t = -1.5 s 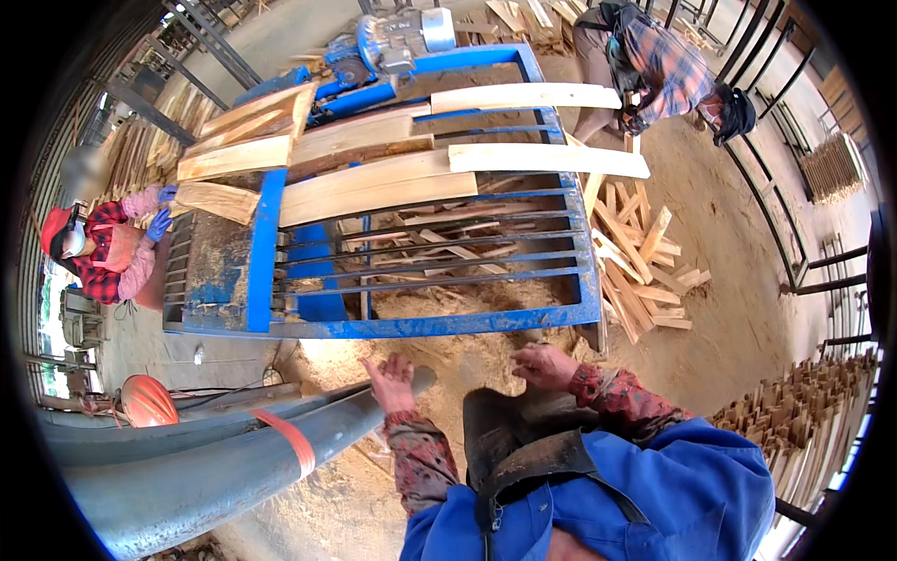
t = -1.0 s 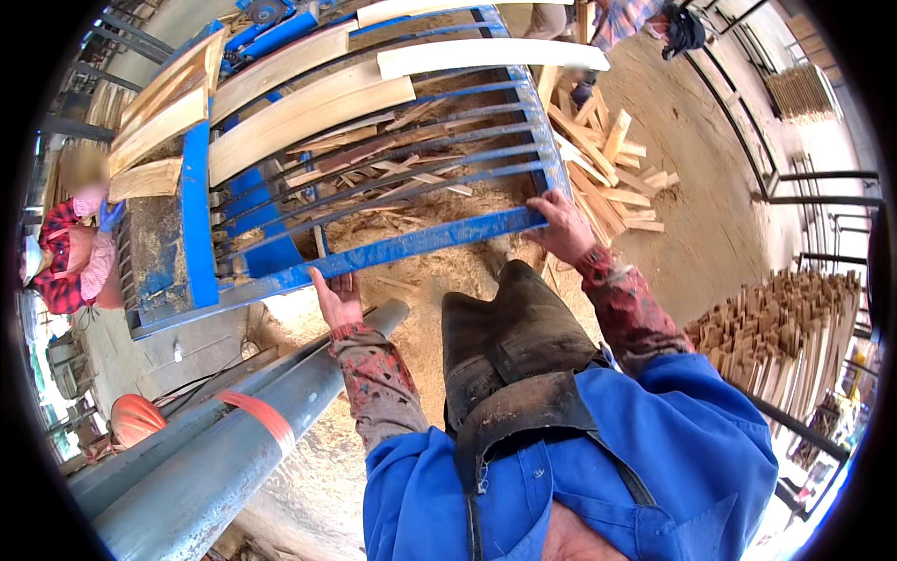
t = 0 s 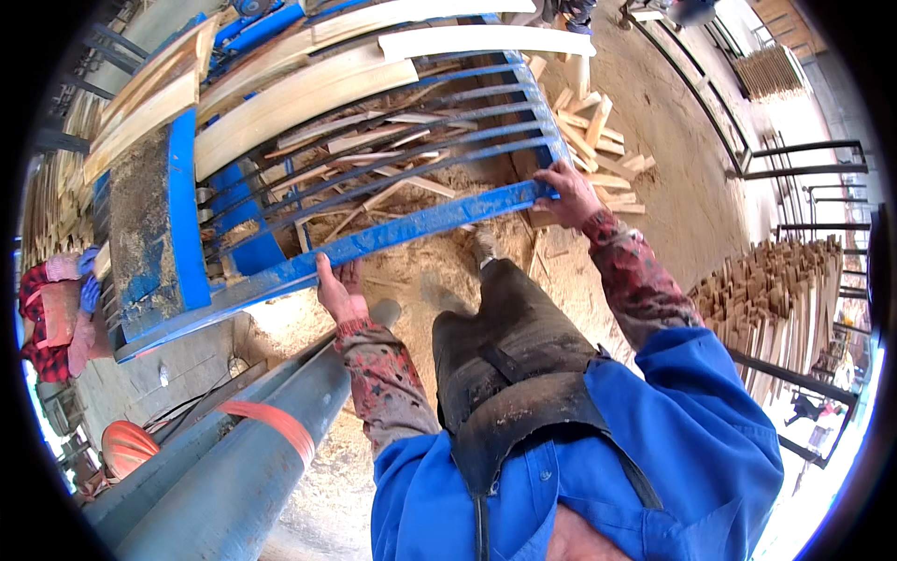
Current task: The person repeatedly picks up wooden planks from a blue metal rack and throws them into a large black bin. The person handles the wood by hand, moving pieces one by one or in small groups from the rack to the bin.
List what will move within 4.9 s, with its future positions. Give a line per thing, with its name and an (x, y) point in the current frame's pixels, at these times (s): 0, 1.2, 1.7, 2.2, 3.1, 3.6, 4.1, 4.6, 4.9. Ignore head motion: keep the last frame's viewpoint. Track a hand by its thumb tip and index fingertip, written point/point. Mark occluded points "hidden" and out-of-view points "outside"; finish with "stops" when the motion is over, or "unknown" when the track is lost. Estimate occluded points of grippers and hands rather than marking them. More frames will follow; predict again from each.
left hand: (321, 253)/(330, 251) (274, 288)/(289, 298) (278, 290)/(296, 309) (279, 285)/(310, 304) (279, 290)/(311, 307) (280, 285)/(311, 296) (278, 274)/(309, 285) (279, 271)/(313, 277) (276, 282)/(294, 285)
right hand: (539, 206)/(537, 178) (541, 211)/(537, 187) (423, 37)/(425, 18) (354, 51)/(360, 38) (466, 164)/(461, 153) (463, 193)/(456, 181) (470, 229)/(461, 202) stops

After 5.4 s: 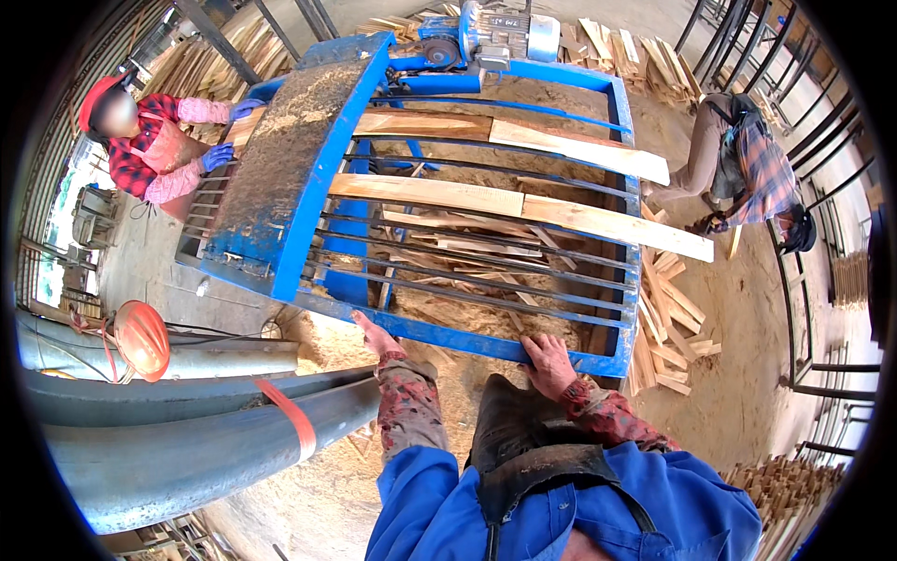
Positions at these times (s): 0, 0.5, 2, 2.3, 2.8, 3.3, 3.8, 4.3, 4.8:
left hand: (353, 312)/(364, 325) (352, 311)/(369, 321) (355, 314)/(367, 314) (369, 327)/(381, 325) (406, 336)/(404, 338) (421, 320)/(417, 321) (463, 319)/(464, 331) (485, 322)/(483, 324) (487, 312)/(485, 314)
right hand: (524, 367)/(522, 340) (524, 368)/(522, 341) (508, 378)/(509, 355) (485, 396)/(483, 380) (450, 350)/(442, 333) (431, 331)/(419, 311) (471, 244)/(472, 233) (492, 235)/(497, 219) (491, 245)/(501, 232)

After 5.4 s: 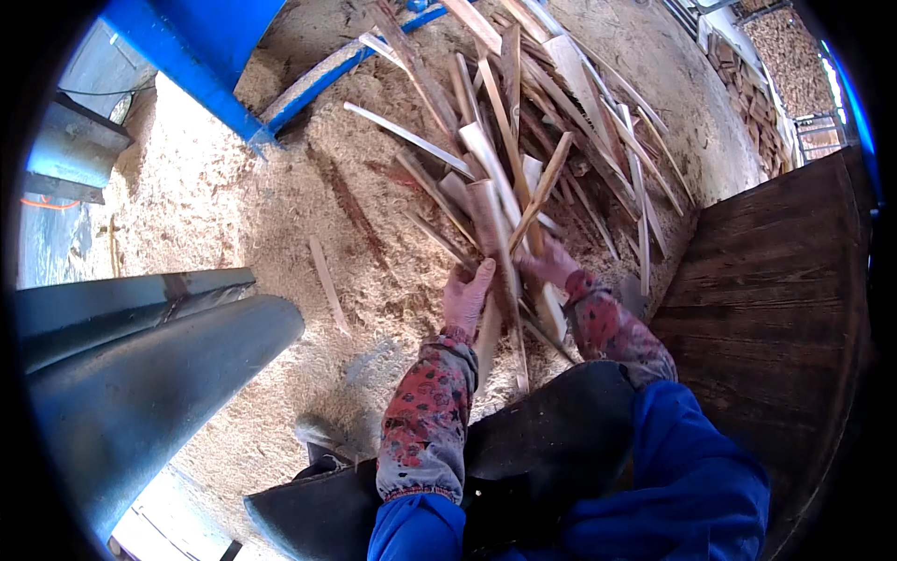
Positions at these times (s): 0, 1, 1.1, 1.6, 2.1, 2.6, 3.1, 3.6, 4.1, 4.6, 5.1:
bundle of thin wood strips: (500, 238) (462, 347) (457, 376) (465, 525) outside outside outside outside hidden hidden hidden
left hand: (495, 262)/(485, 259) (455, 294)/(469, 294) (451, 312)/(466, 313) (448, 457)/(471, 447) outside (412, 528)/(432, 525) outside outside unknown
right hand: (525, 251)/(535, 227) (462, 328)/(465, 288) (459, 348)/(463, 309) (472, 480)/(473, 449) outside (419, 559)/(425, 540) outside unknown

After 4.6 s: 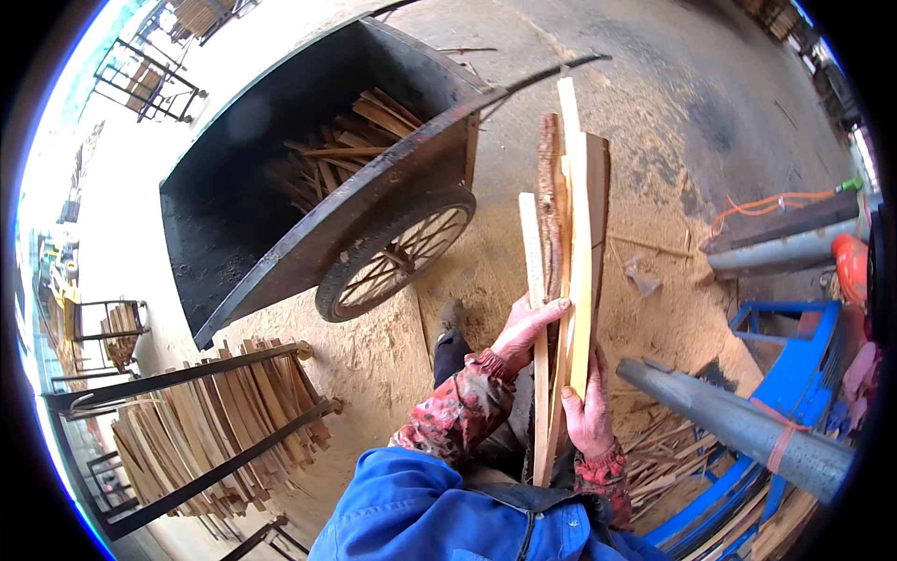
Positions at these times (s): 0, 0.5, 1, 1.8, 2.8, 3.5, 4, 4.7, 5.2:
bundle of thin wood strips: (563, 288) (394, 165) (366, 117) hidden hidden hidden hidden hidden hidden
left hand: (566, 302)/(566, 291) (375, 147)/(392, 147) (358, 152)/(367, 160) (541, 310)/(539, 312) (663, 365)/(663, 365) (669, 478)/(667, 476) (701, 477)/(692, 475) (714, 479)/(702, 473) (729, 464)/(709, 452)
right hand: (566, 388)/(592, 346) (406, 199)/(419, 161) (475, 253)/(490, 242) (532, 391)/(533, 397) (588, 437)/(584, 439) (635, 511)/(631, 507) (633, 544)/(630, 542) (629, 553)/(626, 548) (631, 551)/(628, 547)

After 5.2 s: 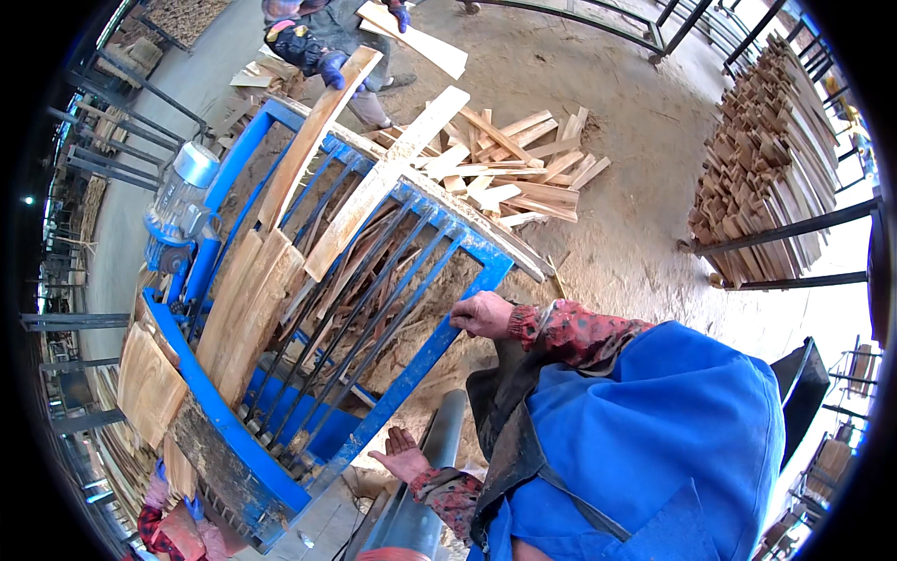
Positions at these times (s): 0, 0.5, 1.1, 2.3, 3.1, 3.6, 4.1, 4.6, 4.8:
left hand: (365, 451)/(386, 434) (354, 450)/(372, 421) (359, 452)/(378, 422) (355, 456)/(366, 444) (352, 451)/(375, 444) (349, 452)/(376, 441) (356, 452)/(387, 447) stops
right hand: (454, 324)/(456, 322) (457, 329)/(457, 329) (461, 326)/(462, 327) (358, 311)/(356, 307) (407, 353)/(388, 350) (439, 365)/(415, 359) (442, 366)/(415, 359) (414, 349)/(399, 340) (405, 329)/(390, 322)

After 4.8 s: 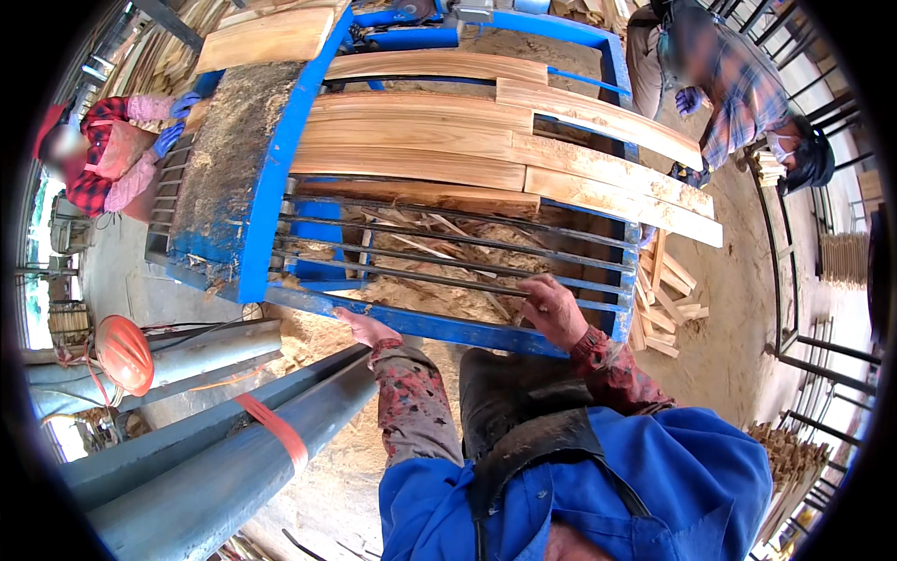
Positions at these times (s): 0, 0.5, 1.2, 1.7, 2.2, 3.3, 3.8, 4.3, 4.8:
narrow wooden plank with bark edge: (418, 195) (418, 195) (418, 195) (418, 195) (432, 190) (739, 309) (485, 366) (451, 361) (415, 359)
left hand: (337, 307)/(358, 319) (335, 302)/(357, 322) (335, 303)/(354, 320) (337, 303)/(351, 317) (339, 305)/(359, 315) (371, 334)/(376, 332) (539, 378)/(530, 331) (522, 365)/(528, 345) (429, 344)/(448, 334)
right hand: (524, 304)/(522, 286) (541, 259)/(543, 237) (497, 344)/(493, 325) (507, 312)/(505, 295) (437, 196)/(449, 177) unknown

